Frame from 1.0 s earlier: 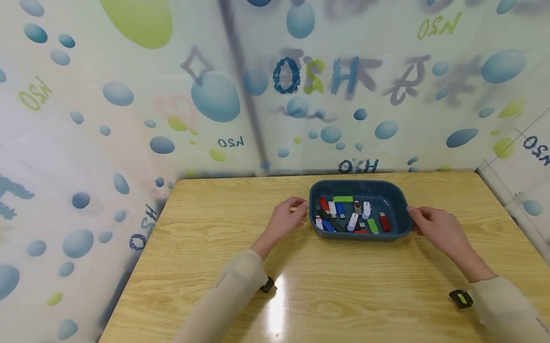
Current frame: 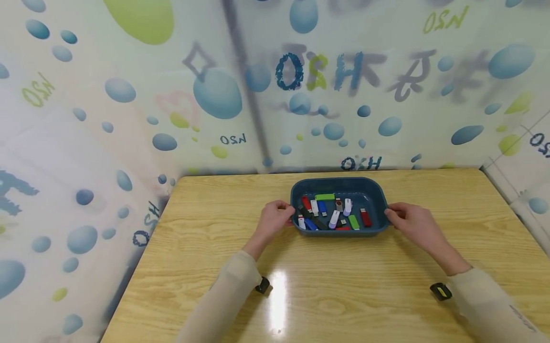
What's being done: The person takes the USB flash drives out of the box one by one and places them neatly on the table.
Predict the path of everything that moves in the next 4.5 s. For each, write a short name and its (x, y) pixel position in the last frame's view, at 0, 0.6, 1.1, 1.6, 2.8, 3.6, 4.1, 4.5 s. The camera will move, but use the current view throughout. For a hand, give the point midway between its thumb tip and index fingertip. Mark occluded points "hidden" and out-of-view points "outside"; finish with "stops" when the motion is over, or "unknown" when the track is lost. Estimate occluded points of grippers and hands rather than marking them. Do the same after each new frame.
dark blue plastic box: (339, 207) (326, 205) stops
white and purple USB drive: (334, 219) (334, 219) (334, 219) (334, 219) (316, 209) (346, 194) (382, 194) (396, 200)
left hand: (289, 210) (278, 207) stops
right hand: (382, 210) (367, 207) (353, 197) (321, 213) (317, 214) (344, 198) (377, 197) (393, 205)

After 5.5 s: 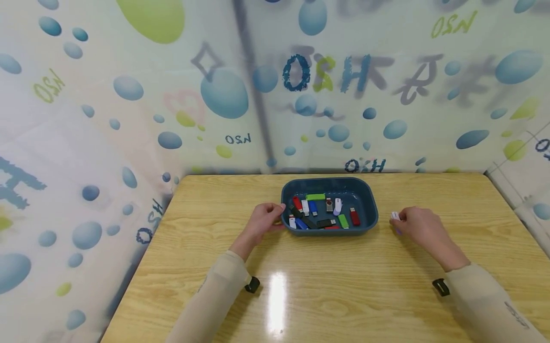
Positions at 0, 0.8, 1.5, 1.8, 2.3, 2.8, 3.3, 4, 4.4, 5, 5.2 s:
red USB drive: (355, 217) (355, 217) (355, 217) (355, 217) hidden hidden hidden (354, 199) (365, 196) (385, 195) (392, 196)
right hand: (392, 228) (391, 229) (362, 202) (349, 203) (347, 212) (345, 212) (346, 212) (350, 204) (360, 201) (378, 199) (384, 201)

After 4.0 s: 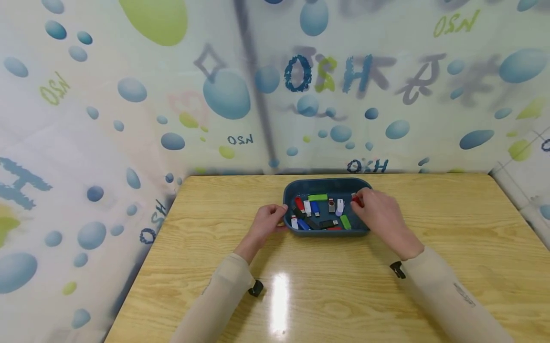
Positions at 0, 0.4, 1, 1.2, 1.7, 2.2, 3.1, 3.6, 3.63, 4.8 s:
red USB drive: (357, 199) (367, 196) (387, 195) (394, 197) (410, 202) (417, 209) (413, 219) (411, 220) (411, 220) (412, 227)
right hand: (352, 204) (362, 202) (380, 200) (387, 202) (404, 206) (412, 212) (408, 224) (405, 227) (405, 227) (404, 210)

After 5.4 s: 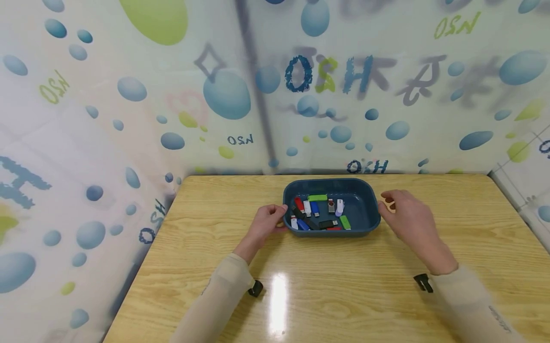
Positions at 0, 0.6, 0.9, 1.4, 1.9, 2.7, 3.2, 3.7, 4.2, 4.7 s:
white and purple USB drive: (339, 207) (339, 207) (339, 207) (339, 207) (338, 203) (337, 203) (342, 199) (349, 198) (365, 195) (391, 196)
right hand: (377, 202) (349, 201) (343, 200) (341, 209) (336, 210) (337, 210) (339, 203) (347, 201) (362, 198) (385, 199)

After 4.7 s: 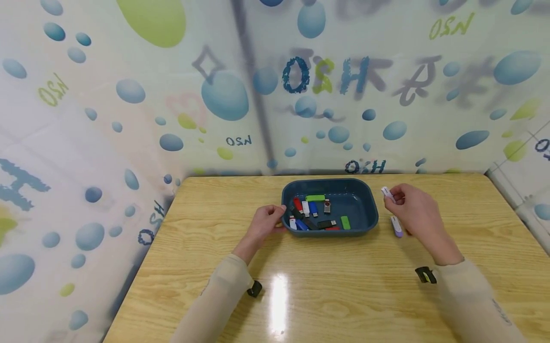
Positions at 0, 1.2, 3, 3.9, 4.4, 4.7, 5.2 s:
white and purple USB drive: (388, 195) (419, 212) (422, 224) stops
right hand: (383, 198) (419, 218) (421, 220) (382, 203) (360, 205) (351, 206) (338, 209)

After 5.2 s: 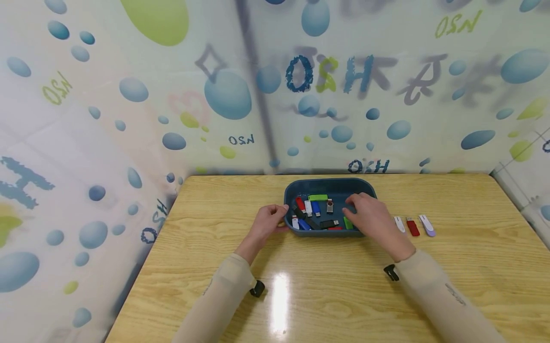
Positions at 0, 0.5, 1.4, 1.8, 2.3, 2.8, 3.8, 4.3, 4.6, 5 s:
green USB drive: (348, 223) (348, 223) (345, 214) (344, 210) (344, 208) (353, 198) (402, 195) (424, 199) (435, 204) (443, 210)
right hand: (341, 209) (341, 217) (343, 214) (342, 211) (342, 213) (348, 202) (397, 198) (419, 202) (431, 206) (442, 214)

